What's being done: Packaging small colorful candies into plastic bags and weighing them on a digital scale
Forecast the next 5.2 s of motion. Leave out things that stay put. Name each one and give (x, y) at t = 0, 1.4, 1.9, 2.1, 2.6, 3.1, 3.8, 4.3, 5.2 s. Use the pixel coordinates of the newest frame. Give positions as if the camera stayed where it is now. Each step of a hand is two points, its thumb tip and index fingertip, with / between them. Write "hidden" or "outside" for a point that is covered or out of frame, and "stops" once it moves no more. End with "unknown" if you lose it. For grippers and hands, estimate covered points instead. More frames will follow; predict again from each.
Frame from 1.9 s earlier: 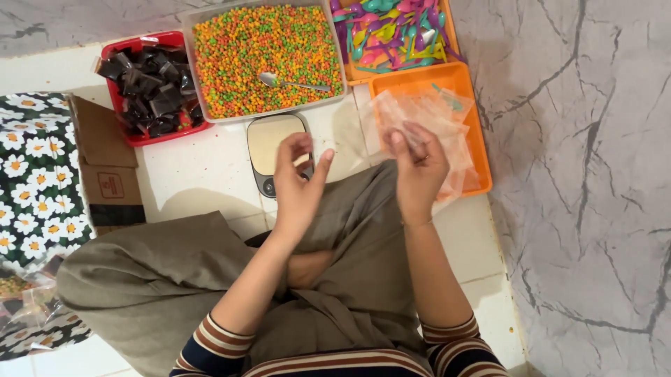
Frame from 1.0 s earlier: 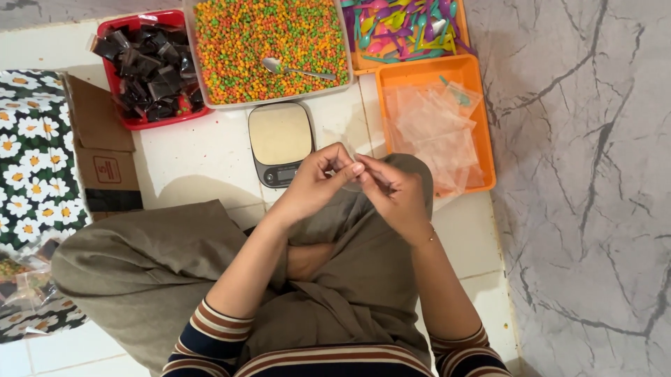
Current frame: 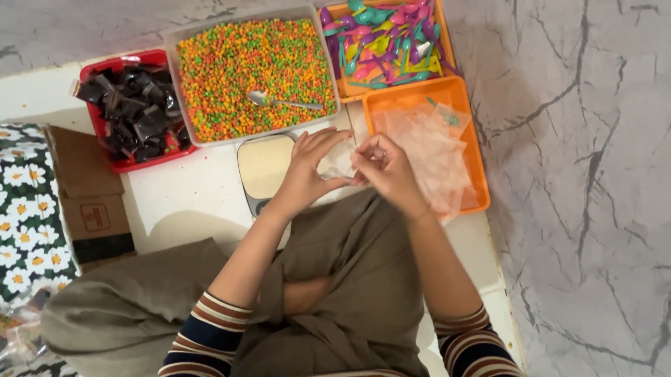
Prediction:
small clear plastic bag: (341, 159) (329, 125) (313, 149) (298, 148) (267, 143) (209, 131) (199, 112) (215, 99) (207, 94)
teal plastic mini spoon: hidden (347, 95) (313, 143) (295, 142) (271, 144) (210, 132) (201, 111) (220, 98) (208, 92)
metal spoon: (279, 102) (279, 102) (279, 102) (279, 102) (279, 102) (298, 123) (322, 52) (305, 88) (300, 81)
left hand: (354, 185)/(352, 133) (351, 147)/(320, 96) (334, 162)/(310, 123) (324, 162)/(293, 122) (284, 154)/(266, 125) (229, 139)/(193, 111) (215, 123)/(183, 93) (232, 113)/(209, 81) (217, 100)/(201, 80)
right hand: (354, 159)/(359, 153) (360, 85)/(369, 59) (323, 143)/(322, 135) (309, 146)/(307, 139) (277, 136)/(274, 133) (328, 128)/(331, 125) (339, 57)/(336, 51) (339, 74)/(339, 79) (315, 65)/(321, 78)

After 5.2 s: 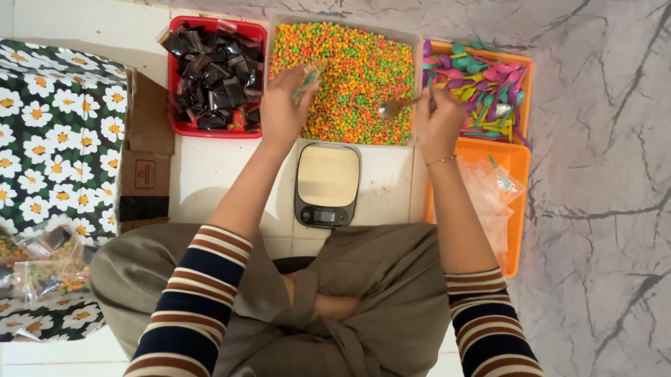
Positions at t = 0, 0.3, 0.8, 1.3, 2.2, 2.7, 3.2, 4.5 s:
small clear plastic bag: (306, 83) (305, 81) (326, 94) (309, 87) (330, 99) (311, 103) (332, 149) (323, 214)
teal plastic mini spoon: (308, 81) (304, 80) (322, 87) (308, 83) (311, 86) (312, 88) (329, 119) (347, 165)
metal spoon: (405, 103) (370, 115) (380, 81) (398, 92) (354, 95) (390, 118) hidden (384, 111)
left hand: (313, 91)/(307, 67) (316, 99)/(297, 55) (336, 109)/(315, 69) (320, 99)/(299, 68) (337, 109)/(320, 70) (323, 105)/(303, 79) (345, 144)/(324, 107) (203, 205)/(135, 190)
right hand: (426, 93)/(425, 107) (402, 114)/(397, 113) (430, 80)/(420, 84) (410, 95)/(406, 98) (376, 98)/(372, 91) (411, 119)/(404, 124) (331, 154)/(334, 124) (425, 182)/(432, 163)

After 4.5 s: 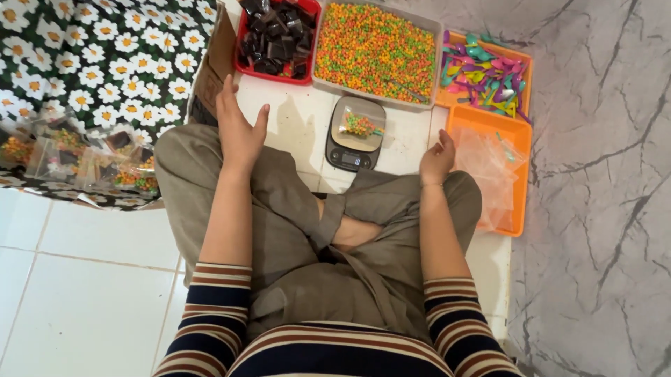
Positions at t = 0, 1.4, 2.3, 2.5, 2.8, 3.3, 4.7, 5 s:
small clear plastic bag: (361, 127) (317, 83) (252, 71) (255, 70) (286, 73) (355, 117) (378, 200) (380, 201)
teal plastic mini spoon: (371, 131) hidden (270, 104) (273, 98) (299, 99) hidden hidden hidden
dark chocolate packet: hidden hidden hidden (318, 48) (321, 50) (356, 112) (384, 199) (385, 200)
left hand: (269, 106)/(228, 75) (328, 109)/(310, 54) (276, 86)/(244, 54) (277, 87)/(247, 51) (304, 96)/(282, 49) (359, 131)/(358, 97) (380, 184)/(381, 176) (380, 183)/(384, 177)
right hand: (437, 146)/(443, 129) (319, 94)/(323, 93) (309, 62)/(306, 62) (311, 46)/(314, 40) (329, 56)/(345, 48) (356, 120)/(350, 119) (397, 192)/(401, 188) (396, 191)/(398, 191)

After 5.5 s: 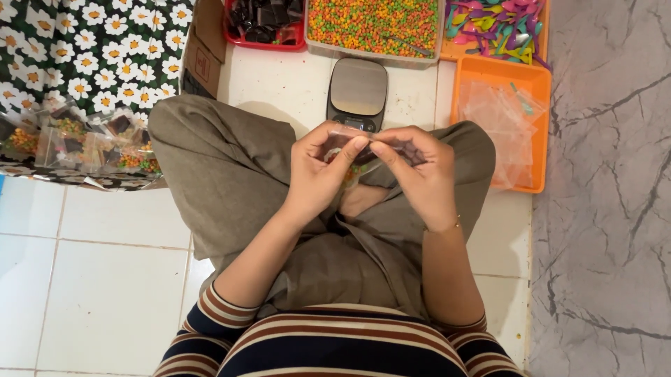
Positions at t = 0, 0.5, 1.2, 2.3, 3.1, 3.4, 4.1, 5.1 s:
small clear plastic bag: (359, 155) (333, 163) (90, 143) hidden hidden hidden hidden hidden
small clear plastic bag: hidden hidden hidden hidden (478, 122) (495, 77) (455, 110) (443, 95)
left hand: (371, 141)/(369, 136) (351, 157)/(349, 147) (81, 136)/(79, 136) (324, 82)/(324, 54) (349, 109)/(351, 98) (410, 119)/(412, 108) (437, 121)/(440, 118) (423, 113)/(418, 112)
right hand: (370, 146)/(373, 138) (365, 152)/(369, 148) (359, 136)/(353, 124) (536, 119)/(535, 110) (481, 119)/(483, 120) (509, 81)/(510, 84) (436, 122)/(452, 105) (456, 102)/(451, 91)

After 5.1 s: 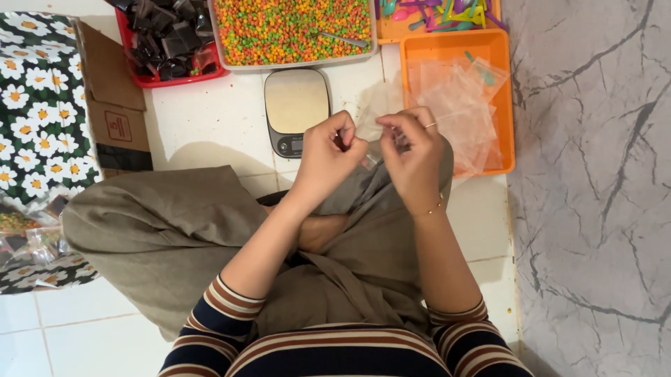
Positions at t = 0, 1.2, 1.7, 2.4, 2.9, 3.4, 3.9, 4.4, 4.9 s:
metal spoon: (340, 39) (340, 39) (340, 39) (340, 39) (340, 39) (340, 39) (339, 64) (312, 36) outside
small clear plastic bag: (373, 124) (368, 42) (361, 45) (356, 66) (334, 95) (290, 87) (234, 60) (221, 36) (236, 30)
purple plastic mini spoon: hidden hidden hidden (367, 59) (331, 80) (289, 79) (231, 56) (217, 36) (230, 38)
left hand: (358, 144)/(349, 148) (376, 65)/(370, 3) (372, 67)/(363, 6) (369, 88)/(347, 26) (350, 115)/(336, 59) (312, 100)/(282, 54) (258, 73)/(221, 30) (234, 53)/(208, 11) (249, 46)/(219, 7)
right hand: (388, 132)/(378, 124) (413, 19)/(404, 10) (417, 19)/(414, 13) (379, 52)/(384, 42) (343, 80)/(339, 77) (343, 43)/(339, 40) (354, 72)/(357, 74) (336, 18)/(328, 30) outside

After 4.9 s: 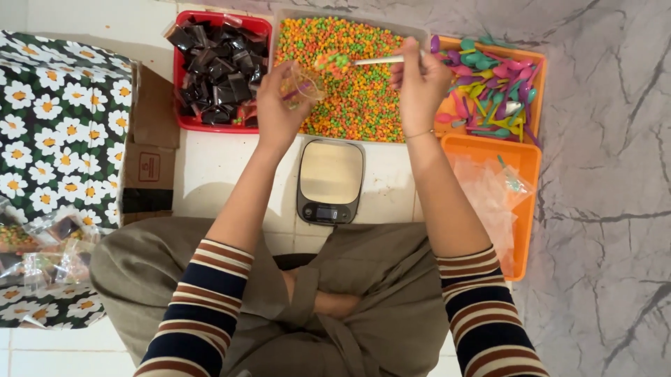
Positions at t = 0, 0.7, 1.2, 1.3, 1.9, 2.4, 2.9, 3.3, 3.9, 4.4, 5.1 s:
metal spoon: (365, 62) (378, 91) (378, 71) (376, 59) (378, 85) (382, 92) (360, 77) (395, 106) (389, 124) (380, 147) (380, 147)
small clear plastic bag: (301, 88) (304, 75) (299, 82) (302, 82) (296, 77) (299, 90) (311, 89) (313, 117) (312, 183) (317, 247) (357, 156)
purple plastic mini spoon: (292, 94) (306, 71) (303, 78) (306, 79) (303, 76) (304, 84) (310, 99) (317, 113) (323, 178) (322, 242) (373, 158)
left hand: (310, 104)/(291, 63) (310, 90)/(295, 46) (306, 100)/(287, 51) (311, 100)/(291, 50) (303, 87)/(284, 54) (312, 106)/(283, 64) (327, 108)/(298, 63) (328, 137)/(299, 84) (330, 192)/(300, 150) (343, 242)/(300, 198) (187, 265)/(122, 264)
right hand: (411, 42)/(395, 55) (397, 77)/(389, 87) (421, 64)/(407, 69) (427, 46)/(407, 56) (398, 80)/(389, 86) (423, 90)/(410, 98) (396, 92)/(388, 84) (417, 105)/(436, 98) (333, 180)/(332, 179) (329, 269)/(325, 252) (392, 167)/(396, 160)

